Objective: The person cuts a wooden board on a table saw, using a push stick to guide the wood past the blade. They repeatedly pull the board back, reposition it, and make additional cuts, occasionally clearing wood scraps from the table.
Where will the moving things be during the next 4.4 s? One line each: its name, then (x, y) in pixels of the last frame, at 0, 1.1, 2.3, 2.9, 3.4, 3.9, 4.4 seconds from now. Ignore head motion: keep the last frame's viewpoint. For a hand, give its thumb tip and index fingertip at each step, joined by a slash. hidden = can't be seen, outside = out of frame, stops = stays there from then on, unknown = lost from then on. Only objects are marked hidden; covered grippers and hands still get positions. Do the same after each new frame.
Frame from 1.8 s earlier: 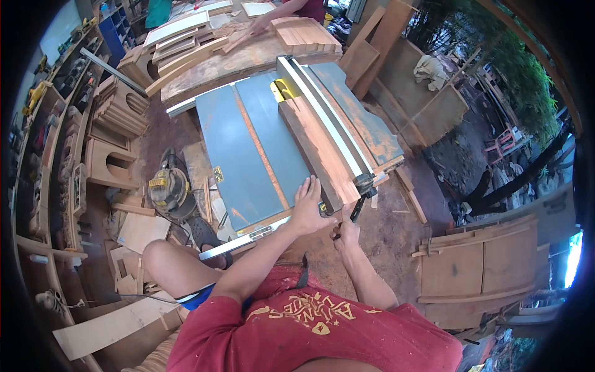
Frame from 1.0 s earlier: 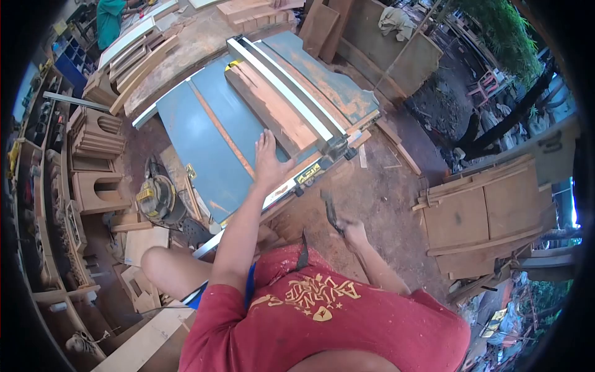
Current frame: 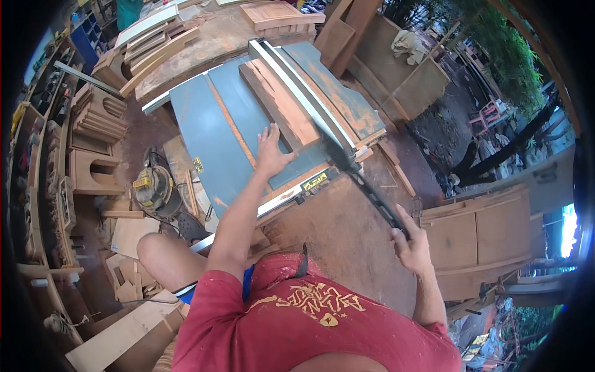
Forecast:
black plastic push stick: (364, 184) (328, 133) (269, 60) (348, 87) (411, 156) (348, 213) (402, 227)
narrow wooden board: (277, 105) (258, 85) (233, 62) (216, 66) (224, 116) (276, 185) (339, 189)
cut wooden strip: hidden hidden (240, 46) (243, 29) stops
left hand: (296, 155)/(274, 125) (277, 136)/(260, 104) (254, 92)/(251, 87) (219, 90)/(210, 95) (236, 135)/(215, 139) (301, 209)/(269, 197) (338, 194)/(316, 172)
right hand: (397, 230)/(398, 208) (373, 167)/(363, 147) (296, 66)/(285, 59) (392, 161)/(397, 131) (385, 230)/(394, 219) (321, 237)/(328, 238) (372, 237)/(374, 240)

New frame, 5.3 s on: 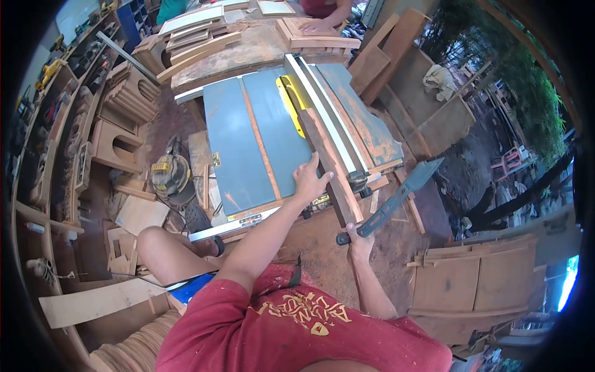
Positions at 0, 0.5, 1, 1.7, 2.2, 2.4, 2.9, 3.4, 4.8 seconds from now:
black plastic push stick: (390, 205) (388, 183) (378, 166) (363, 215) (353, 186) (348, 175) (340, 156) (330, 138) (281, 63)
narrow wooden board: (330, 166) (325, 153) (316, 137) (309, 128) (300, 117) (296, 112) (284, 98) (278, 91) (261, 65)
left hand: (332, 176)/(313, 155) (324, 159)/(312, 148) (331, 174)/(313, 156) (326, 162)/(310, 146) (321, 152)/(306, 139) (319, 148)/(304, 135) (319, 156)/(303, 138) (330, 237)/(334, 238) (258, 220)/(269, 217)
right hand: (348, 224)/(355, 226) (341, 209)/(351, 209) (334, 193)/(344, 194) (391, 268)/(393, 247) (386, 238)/(384, 215) (383, 228)/(381, 204) (374, 200)/(369, 174) (364, 178)/(360, 157) (303, 72)/(299, 73)

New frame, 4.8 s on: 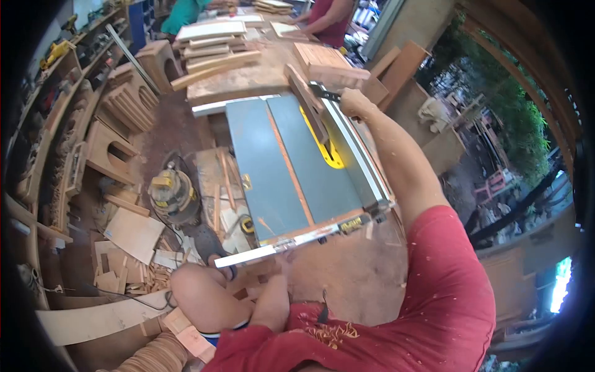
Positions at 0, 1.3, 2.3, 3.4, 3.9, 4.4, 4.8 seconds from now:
black plastic push stick: (325, 93) hidden (368, 264) (382, 316) (374, 322) (460, 273) (431, 210)
narrow wooden board: (304, 91) (290, 74) (313, 63) hidden hidden hidden hidden
wide reddish wooden board: hidden hidden hidden (274, 284) (328, 295) (436, 269) (400, 265)
thin wooden offcut: (310, 113) (281, 114) hidden hidden hidden hidden hidden
left hand: (274, 245)/(283, 241) (265, 254)/(264, 257) (294, 277)/(291, 263) (268, 290)/(266, 282) (319, 301)/(323, 291) (443, 325)/(455, 289) (407, 334)/(435, 315)
right hand: (348, 106)/(340, 105) (306, 90)/(302, 91) (360, 305)/(363, 306) (367, 341)/(367, 344) (354, 334)/(353, 337) (428, 290)/(421, 288) (378, 251)/(371, 239)

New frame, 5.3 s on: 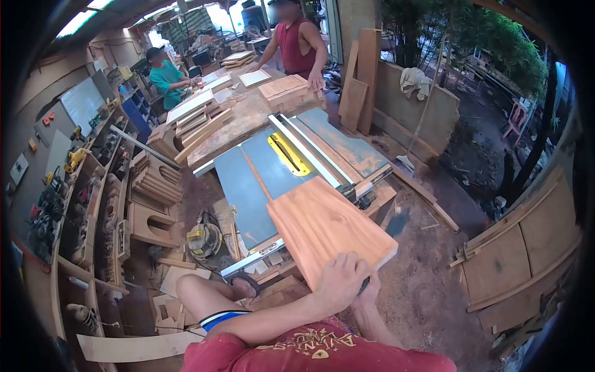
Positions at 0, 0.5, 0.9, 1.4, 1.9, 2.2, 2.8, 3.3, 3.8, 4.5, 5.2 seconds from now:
black plastic push stick: (395, 226) (395, 250) (388, 248) (378, 256) (377, 249) (371, 256) (369, 259) (362, 262) (368, 272) (370, 268) (354, 253)
wide reddish wooden board: (330, 232) (327, 235) (322, 231) (320, 230) (316, 227) (314, 224) (314, 224) (312, 223) (322, 232) (319, 231) (308, 216)
left hand: (358, 280)/(358, 267) (304, 249)/(289, 233) (291, 237)/(278, 224) (283, 229)/(278, 218) (282, 230)/(269, 215) (289, 241)/(271, 218) (289, 243)/(269, 221) (296, 249)/(283, 236) (275, 252)/(288, 250) (285, 245)/(296, 245) (285, 242)/(275, 223)
right hand: (375, 266)/(361, 257) (375, 270)/(362, 266) (366, 269)/(361, 275) (352, 267)/(351, 269) (350, 259)/(347, 260) (351, 258)/(349, 261) (350, 265)/(354, 269) (343, 265)/(347, 267) (352, 272)/(352, 274) (350, 272)/(349, 275) (341, 259)/(341, 267)

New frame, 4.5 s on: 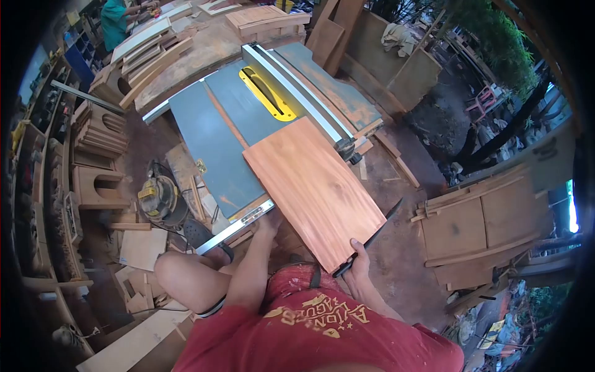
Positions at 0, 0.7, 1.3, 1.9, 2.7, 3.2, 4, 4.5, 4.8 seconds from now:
black plastic push stick: (374, 236) (361, 221) (342, 204) (339, 186) (372, 157) (338, 142) (317, 116) (309, 108) (298, 99)
wide reddish wooden board: (313, 192) (306, 177) (291, 157) (279, 139) (263, 119) (254, 102) (237, 87) (231, 82) (224, 79)
cut wooden strip: hidden hidden hidden hidden hidden hidden (260, 73) (254, 69) (249, 65)
left hand: (262, 204)/(274, 202) (279, 210)/(262, 185) (270, 191)/(245, 166) (299, 206)/(279, 180) (276, 173)/(258, 155) (265, 158)/(249, 137) (256, 132)/(236, 113) (250, 125)/(233, 105) (244, 117)/(228, 99)
right hand: (353, 241)/(350, 243) (347, 229)/(346, 237) (327, 212)/(326, 217) (311, 192)/(314, 198) (392, 214)/(392, 193) (382, 182)/(372, 161) (360, 145)/(347, 128) (351, 130)/(338, 115) (338, 122)/(327, 107)

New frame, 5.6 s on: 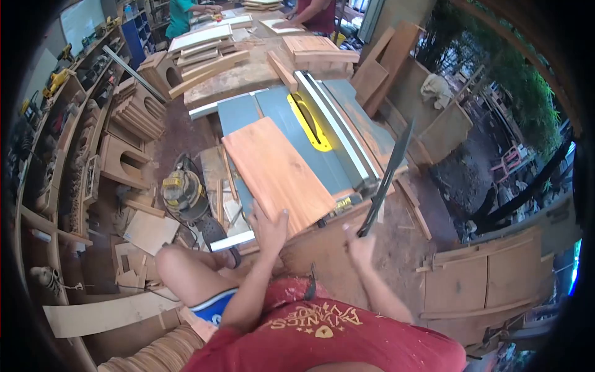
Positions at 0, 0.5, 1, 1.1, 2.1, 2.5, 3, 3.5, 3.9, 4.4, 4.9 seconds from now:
black plastic push stick: (386, 181) (381, 242) (390, 246) (389, 244) (375, 216) (367, 205) (398, 187) (372, 184) (364, 167) (352, 149) (343, 136)
wide reddish wooden board: (277, 177) (310, 206) (335, 201) (335, 199) (324, 173) (317, 159) (310, 144) (305, 130) (299, 119) (291, 108) (285, 100)
left hand: (283, 215)/(252, 202) (317, 247)/(287, 226) (332, 242)/(306, 215) (331, 241)/(307, 215) (332, 234)/(313, 203) (325, 219)/(303, 191) (315, 197)/(294, 170) (308, 181)/(290, 154) (302, 168)/(288, 142) (294, 153)/(282, 128) (288, 141)/(277, 118)
right hand: (346, 228)/(349, 234) (342, 259)/(346, 264) (355, 258)/(357, 262) (352, 258)/(356, 262) (337, 227)/(342, 236) (332, 212)/(337, 221) (406, 236)/(413, 218) (405, 227)/(399, 207) (399, 208)/(393, 187) (387, 184)/(381, 165) (377, 166)/(370, 148)

